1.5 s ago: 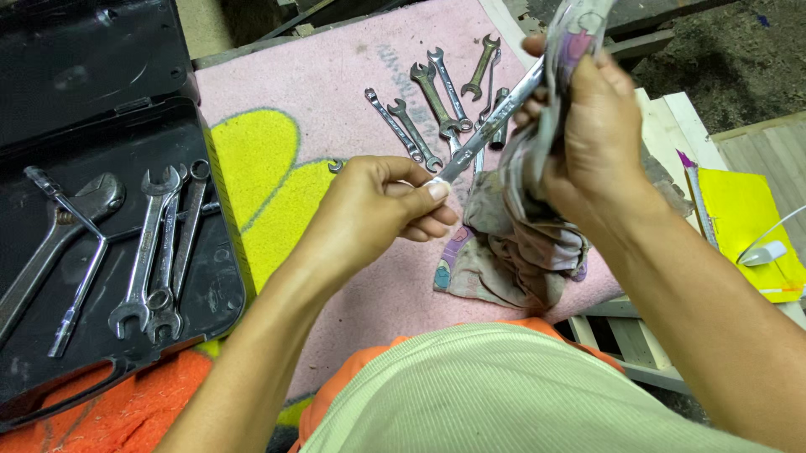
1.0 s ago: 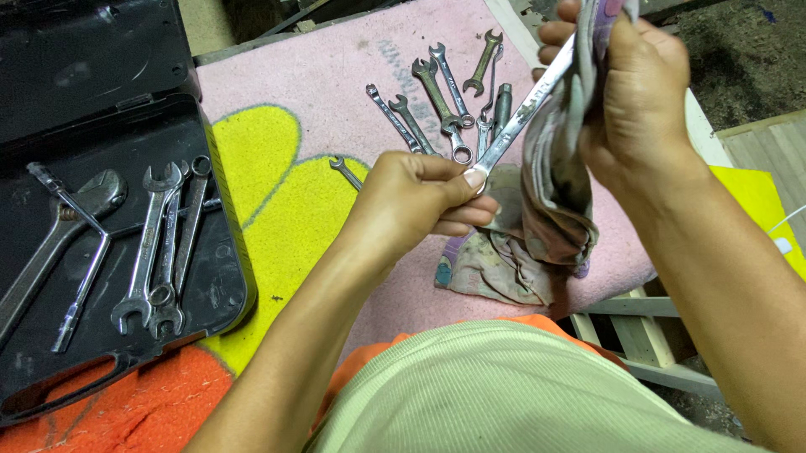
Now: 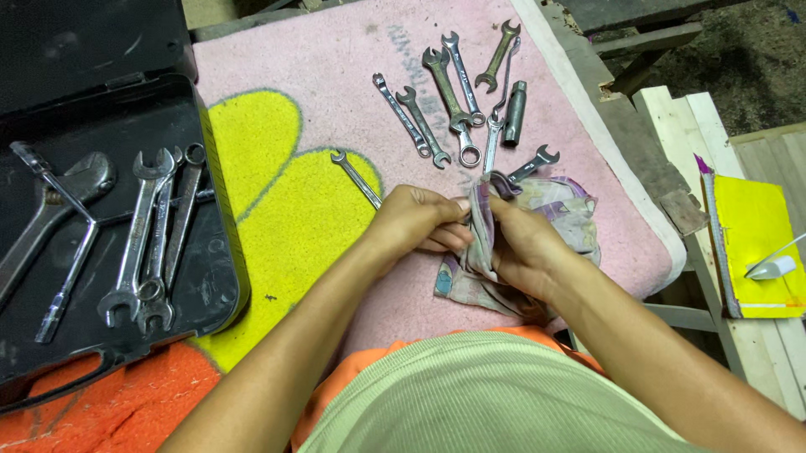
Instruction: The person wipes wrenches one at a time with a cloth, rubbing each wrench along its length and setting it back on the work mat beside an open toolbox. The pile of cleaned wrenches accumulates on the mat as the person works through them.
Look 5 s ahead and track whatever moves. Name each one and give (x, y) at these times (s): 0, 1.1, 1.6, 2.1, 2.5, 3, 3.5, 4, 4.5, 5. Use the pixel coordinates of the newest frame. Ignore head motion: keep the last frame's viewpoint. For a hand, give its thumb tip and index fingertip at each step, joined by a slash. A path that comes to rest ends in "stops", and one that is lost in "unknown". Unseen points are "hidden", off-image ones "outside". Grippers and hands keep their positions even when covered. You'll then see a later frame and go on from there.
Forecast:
long chrome combination wrench: (506, 184) (578, 108) (572, 77) (594, 76) (581, 110) (552, 112) (528, 180) (452, 179) (491, 188) (441, 188)
stained grey and purple cloth: (516, 245) (547, 209) (526, 227) (530, 223) (562, 206) (554, 220) (543, 232) (533, 238) (527, 237) (533, 248)
left hand: (462, 207)/(466, 222) (536, 164)/(538, 177) (515, 141)/(520, 156) (522, 137)/(516, 142) (508, 145)/(504, 150) (468, 118)/(471, 121) (530, 188)/(503, 215) (534, 165)/(516, 168) (513, 175)/(497, 211) (509, 193)/(495, 189)
right hand: (480, 191)/(461, 200) (621, 53)/(607, 71) (568, 100)/(557, 113) (582, 89)/(568, 98) (694, 50)/(684, 52) (661, 87)/(655, 82) (604, 104)/(580, 118) (549, 123)/(528, 144) (531, 135)/(514, 145) (515, 161)/(501, 198)

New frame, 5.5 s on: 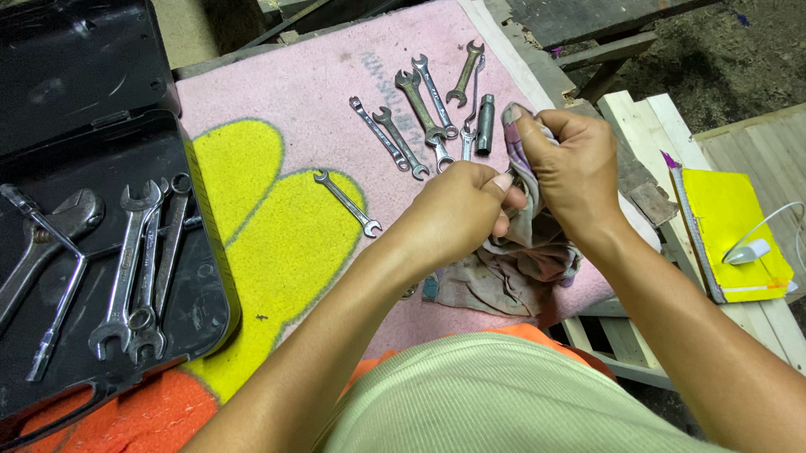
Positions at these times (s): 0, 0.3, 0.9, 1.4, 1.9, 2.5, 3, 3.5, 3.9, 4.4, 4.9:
long chrome combination wrench: (472, 216) (484, 214) (447, 233) (409, 239) (418, 223) (429, 219) (448, 216) (467, 207) (452, 214) (459, 201) (447, 192)
stained grey and purple cloth: (519, 249) (522, 248) (506, 247) (500, 252) (489, 240) (502, 233) (515, 225) (517, 223) (508, 235) (501, 246) (489, 246)
left hand: (507, 180)/(516, 212) (510, 185)/(522, 214) (470, 198)/(484, 223) (431, 211)/(455, 234) (450, 184)/(467, 214) (452, 189)/(473, 218) (471, 186)/(492, 207) (489, 168)/(513, 189) (478, 182)/(498, 203) (474, 194)/(475, 212) (457, 192)/(442, 198)
right hand: (518, 111)/(521, 156) (535, 99)/(530, 151) (502, 174)/(496, 166) (480, 200)/(479, 191) (489, 170)/(473, 174) (510, 170)/(500, 165) (533, 139)/(524, 137) (547, 115)/(540, 120) (522, 148)/(516, 144) (487, 152)/(499, 176) (471, 157)/(477, 178)

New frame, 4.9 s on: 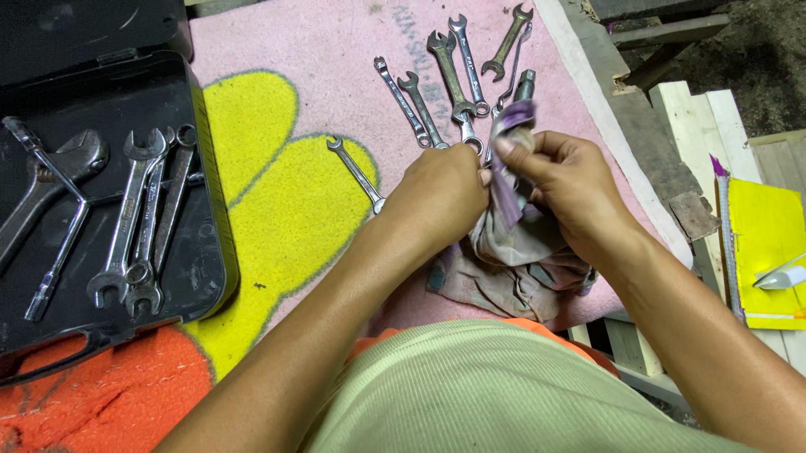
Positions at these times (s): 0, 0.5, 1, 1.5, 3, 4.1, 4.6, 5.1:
long chrome combination wrench: (476, 176) (484, 167) (476, 181) (426, 198) (427, 168) (507, 129) (524, 31) (589, 38)
stained grey and purple cloth: (514, 239) (510, 239) (516, 244) (518, 250) (545, 236) (520, 244) (538, 241) (538, 243)
left hand: (487, 178)/(470, 181) (488, 177)/(468, 188) (474, 182)/(478, 204) (487, 201)/(468, 200) (425, 137)/(408, 130) (474, 176)/(485, 169) (486, 111)/(504, 102) (542, 121)/(550, 98)
right hand: (508, 141)/(510, 165) (530, 122)/(512, 142) (521, 138)/(508, 155) (508, 158)/(497, 183) (654, 136)/(633, 132) (532, 99)/(537, 62) (558, 132)/(554, 119) (599, 89)/(597, 71)

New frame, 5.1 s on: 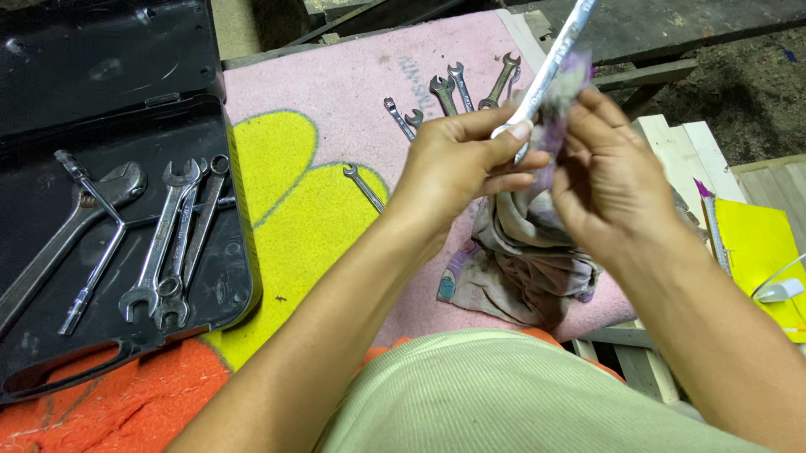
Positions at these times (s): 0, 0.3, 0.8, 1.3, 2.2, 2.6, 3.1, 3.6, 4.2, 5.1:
long chrome combination wrench: (554, 60) (566, 61) (581, 106) (574, 95) (532, 62) (562, 100) (556, 127) (531, 184) (534, 169) (511, 141)
stained grey and purple cloth: (529, 239) (518, 252) (550, 217) (526, 255) (520, 246) (542, 228) (546, 229) (540, 244) (539, 236) (530, 233)
left hand: (522, 129)/(529, 112) (529, 135)/(530, 119) (523, 165)/(514, 192) (537, 146)/(519, 179) (502, 131)/(505, 171) (524, 167)/(512, 202) (504, 183)/(479, 204) (483, 241)/(460, 238) (485, 203)/(455, 235) (426, 134)/(431, 185)
right hand: (568, 102)/(566, 88) (547, 111)/(532, 120) (653, 32)/(641, 43) (565, 112)/(540, 121) (523, 140)/(498, 129) (575, 67)/(553, 80) (605, 58)/(599, 84) (583, 130)/(566, 149) (618, 111)/(596, 124) (590, 108)/(579, 121)

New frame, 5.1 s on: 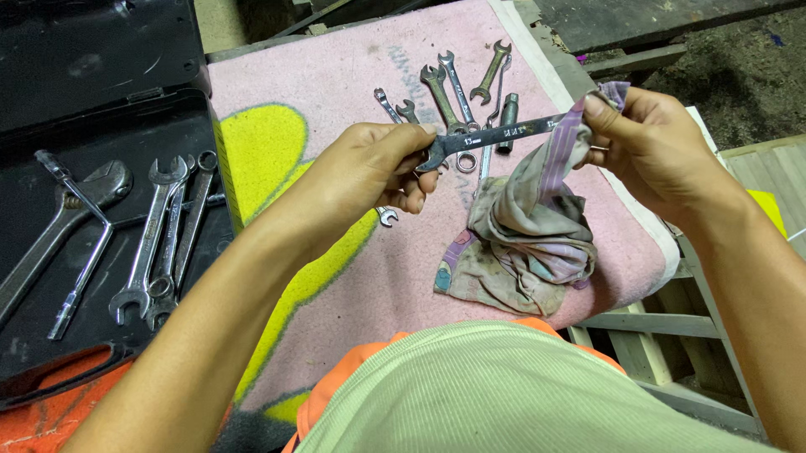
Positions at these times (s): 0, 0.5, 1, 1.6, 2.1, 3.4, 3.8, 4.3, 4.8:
long chrome combination wrench: (510, 133) (510, 144) (516, 146) (521, 146) (519, 156) (440, 154) (422, 166) (436, 148) (463, 166)
stained grey and purple cloth: (529, 226) (530, 226) (533, 224) (533, 226) (527, 231) (528, 223) (515, 249) (525, 226) (531, 210)
left hand: (424, 129)/(430, 180) (433, 140)/(429, 185) (451, 144)/(436, 192) (457, 142)/(445, 196) (449, 144)/(433, 194) (372, 144)/(361, 192) (378, 128)/(346, 151) (374, 127)/(368, 174) (446, 193)/(438, 218)
right hand: (587, 100)/(576, 113) (593, 121)/(572, 125) (606, 144)/(579, 131) (616, 134)/(595, 123) (613, 148)/(608, 148) (553, 119)/(544, 139) (506, 214)/(512, 204) (532, 135)/(529, 147) (556, 41)/(542, 68)

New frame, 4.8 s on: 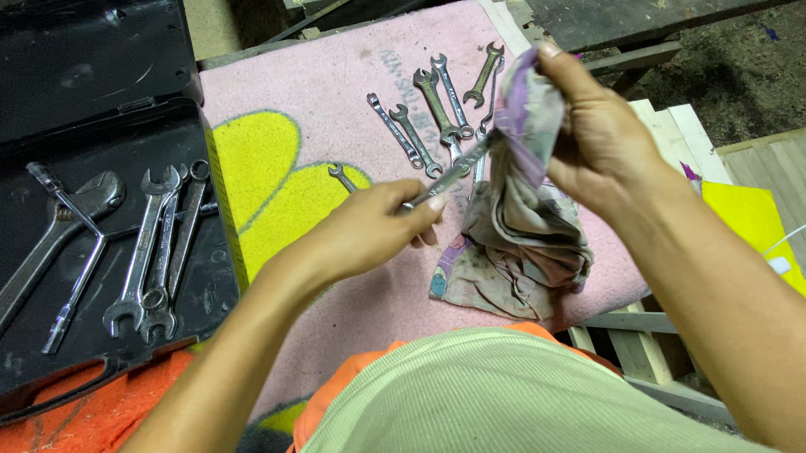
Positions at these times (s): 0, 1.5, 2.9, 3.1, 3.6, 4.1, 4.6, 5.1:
long chrome combination wrench: (453, 171) (435, 128) (433, 139) (430, 129) (436, 165) (434, 179) (460, 143) (433, 209)
stained grey and purple cloth: (523, 214) (528, 224) (514, 214) (517, 224) (515, 250) (512, 254) (521, 232) (516, 273)
left hand: (437, 199)/(430, 224) (387, 153)/(370, 183) (399, 169)/(402, 196) (387, 150)/(381, 187) (401, 167)/(377, 182) (407, 174)/(380, 189) (425, 163)/(418, 192) (396, 202)/(390, 204)
right hand: (543, 45)/(530, 72) (521, 104)/(512, 115) (509, 69)/(502, 75) (510, 103)/(501, 95) (511, 182)/(506, 162) (504, 207)/(493, 182) (533, 120)/(527, 128) (498, 230)/(496, 213)

